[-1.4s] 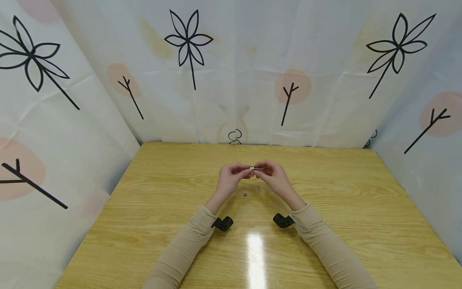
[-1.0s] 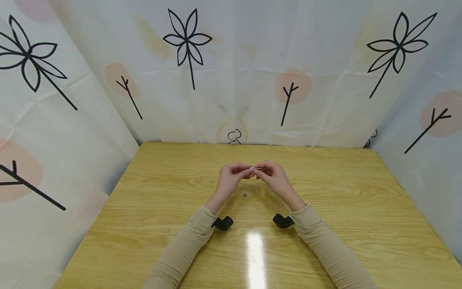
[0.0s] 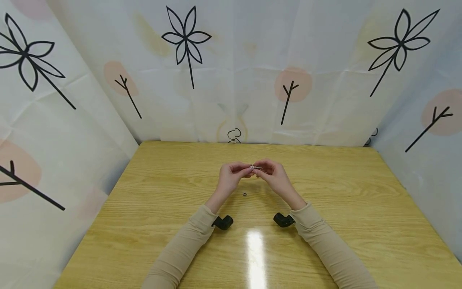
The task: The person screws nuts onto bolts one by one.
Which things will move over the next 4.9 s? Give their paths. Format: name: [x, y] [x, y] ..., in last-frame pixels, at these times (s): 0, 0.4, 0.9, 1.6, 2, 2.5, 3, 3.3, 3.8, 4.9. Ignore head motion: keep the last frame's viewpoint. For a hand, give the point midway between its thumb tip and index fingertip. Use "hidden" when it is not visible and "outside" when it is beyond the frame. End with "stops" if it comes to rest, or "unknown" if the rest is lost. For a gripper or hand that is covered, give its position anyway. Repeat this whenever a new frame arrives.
left hand: [251, 168] [251, 168] [252, 167] [253, 171] [251, 174] [250, 173] [250, 173] [249, 173] [249, 172] [222, 168]

